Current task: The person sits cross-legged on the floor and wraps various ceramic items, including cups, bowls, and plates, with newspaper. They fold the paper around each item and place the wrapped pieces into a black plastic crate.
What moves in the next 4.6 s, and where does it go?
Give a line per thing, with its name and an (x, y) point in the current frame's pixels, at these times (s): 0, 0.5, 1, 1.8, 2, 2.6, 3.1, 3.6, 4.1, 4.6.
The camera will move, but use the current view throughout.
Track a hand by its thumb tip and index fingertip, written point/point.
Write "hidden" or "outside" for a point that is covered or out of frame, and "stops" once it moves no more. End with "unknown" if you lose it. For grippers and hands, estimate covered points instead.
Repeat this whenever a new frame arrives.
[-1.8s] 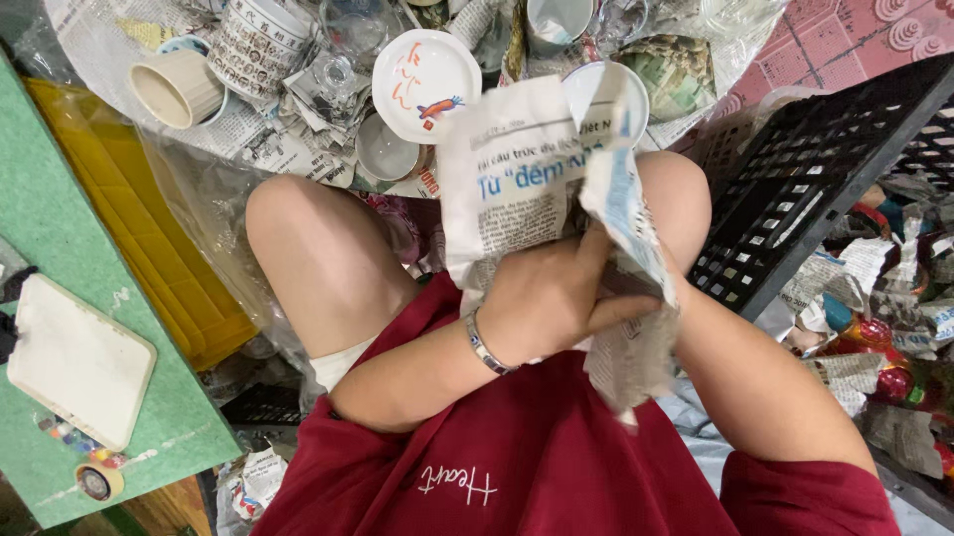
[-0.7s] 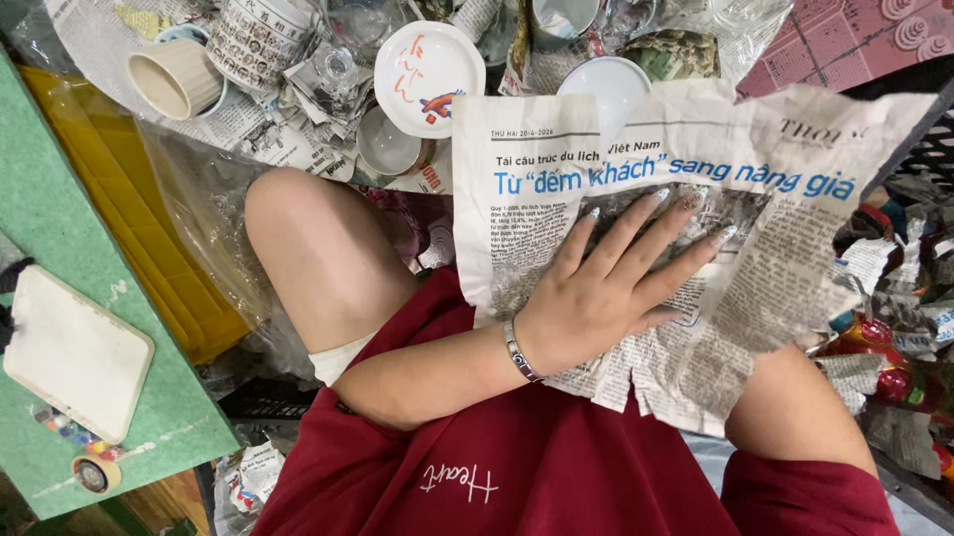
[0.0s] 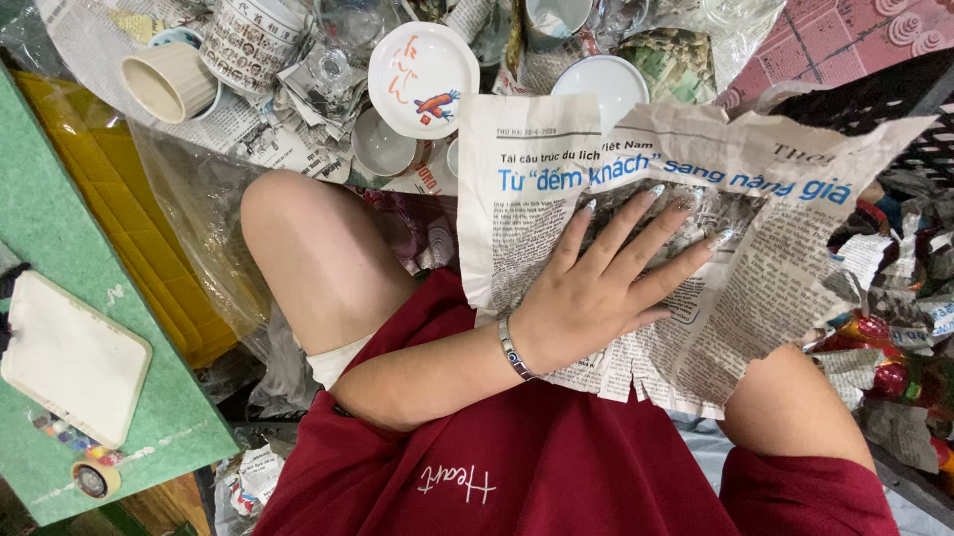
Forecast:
newspaper sheet with blue sea picture: (665, 250) (653, 240) (654, 237) (655, 238) (657, 237) (552, 226) (556, 181) (531, 244) (547, 198) (541, 270)
left hand: (666, 309)/(703, 253) (652, 307)/(702, 248) (651, 304)/(703, 246) (650, 308)/(702, 246) (654, 304)/(706, 245) (471, 173)/(541, 156) (527, 217)/(536, 199) (526, 234)/(538, 180) (470, 197)/(450, 140) (499, 252)/(505, 224)

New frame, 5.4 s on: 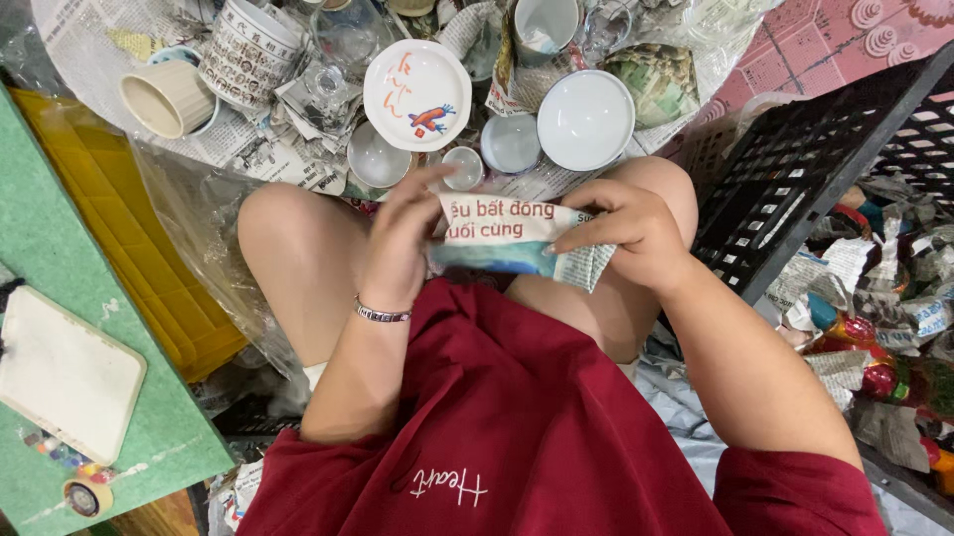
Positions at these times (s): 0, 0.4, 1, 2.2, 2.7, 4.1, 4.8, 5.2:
newspaper sheet with blue sea picture: (519, 238) (529, 267) (532, 185) (523, 268) (498, 299) (522, 238) (543, 245) (536, 225)
left hand: (434, 205)/(445, 173) (506, 275)/(502, 250) (503, 229)/(497, 171) (509, 235)/(504, 222) (510, 229)/(500, 214) (480, 200)/(472, 178) (552, 250)/(548, 196) (524, 214)/(521, 181)
right hand: (589, 247)/(561, 245) (559, 261)/(538, 247) (572, 221)/(614, 161) (554, 241)/(535, 223) (548, 266)/(528, 246) (568, 204)/(573, 176) (580, 216)/(598, 154) (559, 229)/(539, 204)

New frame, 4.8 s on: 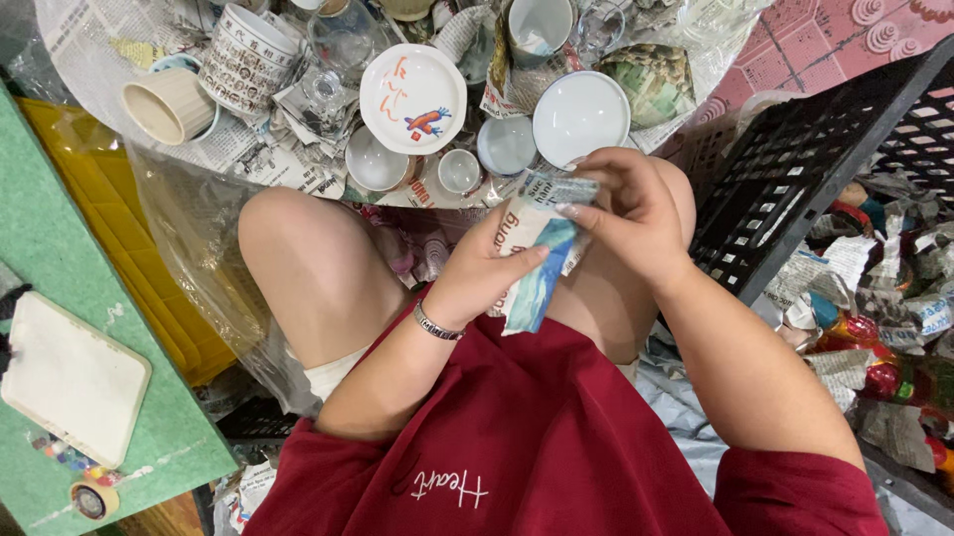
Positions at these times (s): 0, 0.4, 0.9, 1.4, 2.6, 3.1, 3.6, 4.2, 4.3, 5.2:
newspaper sheet with blue sea picture: (537, 246) (529, 226) (542, 222) (543, 243) (544, 249) (545, 214) (536, 239) (534, 237) (531, 245) (440, 219)
left hand: (545, 251)/(541, 197) (517, 216)/(514, 183) (534, 236)/(518, 193) (504, 254)/(515, 246) (550, 280)/(545, 251) (536, 255)/(502, 195) (519, 233)/(519, 211) (527, 246)/(517, 233) (527, 251)/(513, 245) (411, 231)/(411, 205)
right hand: (572, 216)/(588, 154) (552, 230)/(532, 205) (566, 206)/(553, 186) (556, 266)/(540, 198) (556, 277)/(521, 219) (570, 232)/(548, 191) (541, 234)/(543, 214) (555, 212)/(553, 203) (558, 217)/(556, 210) (472, 199)/(474, 176)

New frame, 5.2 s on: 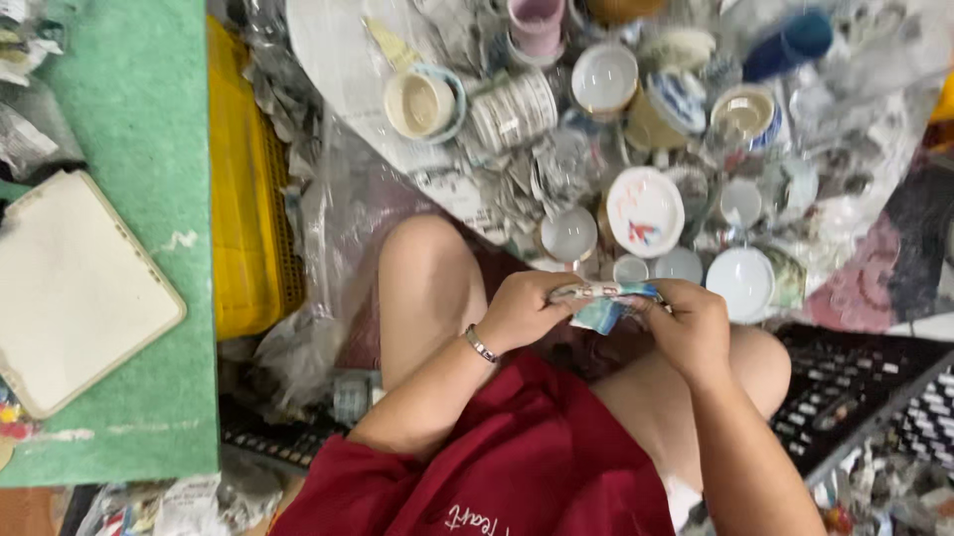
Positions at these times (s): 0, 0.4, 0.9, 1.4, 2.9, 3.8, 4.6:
newspaper sheet with blue sea picture: (604, 299) (420, 91) (477, 81) (466, 92) hidden hidden hidden
white cup with printed characters: (513, 112) (513, 112) (519, 102) (547, 93) (535, 111) (543, 109) (543, 109)
left hand: (583, 302)/(585, 277) (425, 115)/(444, 116) (460, 113)/(478, 106) (461, 113)/(482, 107) (510, 143)/(501, 105) (523, 93)/(522, 93) (450, 88)/(456, 46)
right hand: (638, 295)/(645, 277) (508, 169)/(544, 69) (481, 163)/(526, 73) (518, 139)/(585, 46) (517, 144)/(559, 73) outside outside

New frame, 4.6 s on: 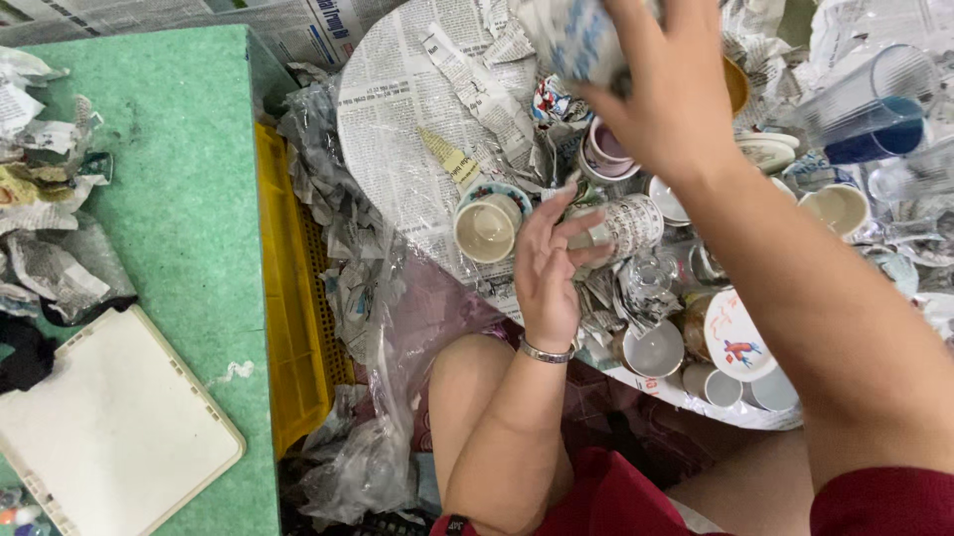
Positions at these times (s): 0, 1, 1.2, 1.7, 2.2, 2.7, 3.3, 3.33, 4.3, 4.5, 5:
crumpled newspaper sheet with blue headlines: (578, 37) (671, 325) (669, 323) (672, 312) (691, 306) (675, 303) (680, 307) (680, 307) (677, 283) (663, 256) (602, 197)
blue and white checkered bowl: hidden hidden hidden hidden hidden (688, 317) (686, 316) (688, 317) (764, 262) (761, 224) (763, 66)
left hand: (560, 242)/(561, 197) (604, 284)/(649, 265) (608, 273)/(643, 266) (637, 285)/(631, 258) (614, 257)/(633, 245) (619, 259)/(633, 248) (633, 263)/(649, 258) (636, 262)/(653, 258) (638, 279)/(638, 255) (618, 276)/(621, 259) (567, 268)/(566, 253)
right hand: (592, 97)/(607, 24) (689, 334)/(754, 297) (724, 323)/(754, 317) (758, 306)/(758, 311) (771, 362)/(809, 325) (764, 339)/(771, 296) (740, 337)/(729, 303) (741, 333)/(732, 302) (810, 248)/(806, 222) (829, 227)/(815, 185) (802, 80)/(810, 48)

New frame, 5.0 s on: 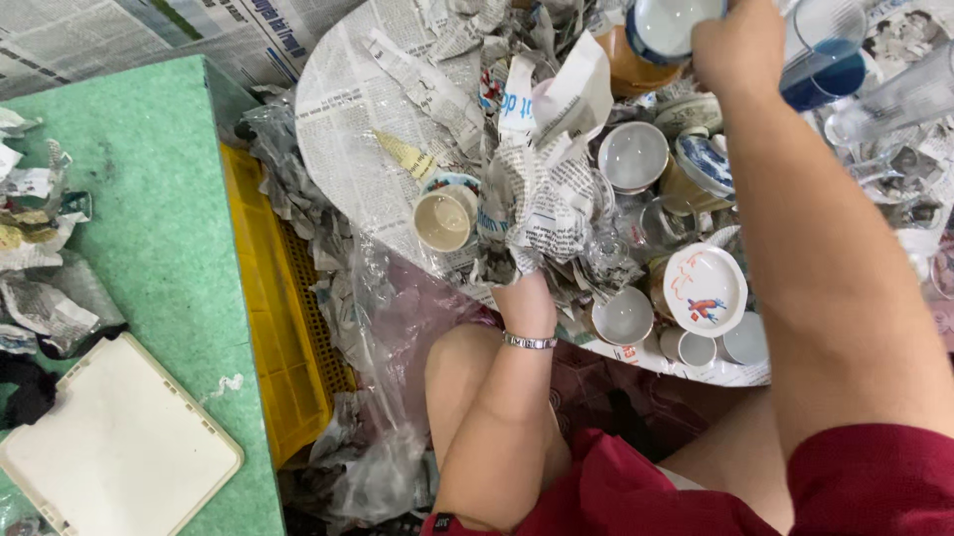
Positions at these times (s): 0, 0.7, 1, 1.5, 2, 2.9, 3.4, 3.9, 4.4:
crumpled newspaper sheet with blue headlines: (544, 171) (579, 168) (607, 221) (760, 402) (750, 443) (803, 400) (778, 391) (709, 357) (797, 400)
blue and white checkered bowl: (675, 21) (635, 49) (631, 53) (631, 53) hidden hidden hidden hidden hidden
left hand: (521, 244)/(520, 231) (533, 228)/(522, 211) (544, 234)/(546, 220) (696, 365)/(716, 338) (751, 406)/(752, 377) (806, 491)/(829, 410) (752, 427)/(742, 377) (639, 361)/(630, 352) (794, 453)/(797, 398)
right hand: (715, 27)/outside (655, 46)/(678, 35) (736, 178)/(719, 138) (774, 439)/(790, 353) (793, 507)/(758, 391) (784, 407)/(742, 375) (813, 388)/(769, 377) (795, 410)/(785, 385) (771, 442)/(772, 404)

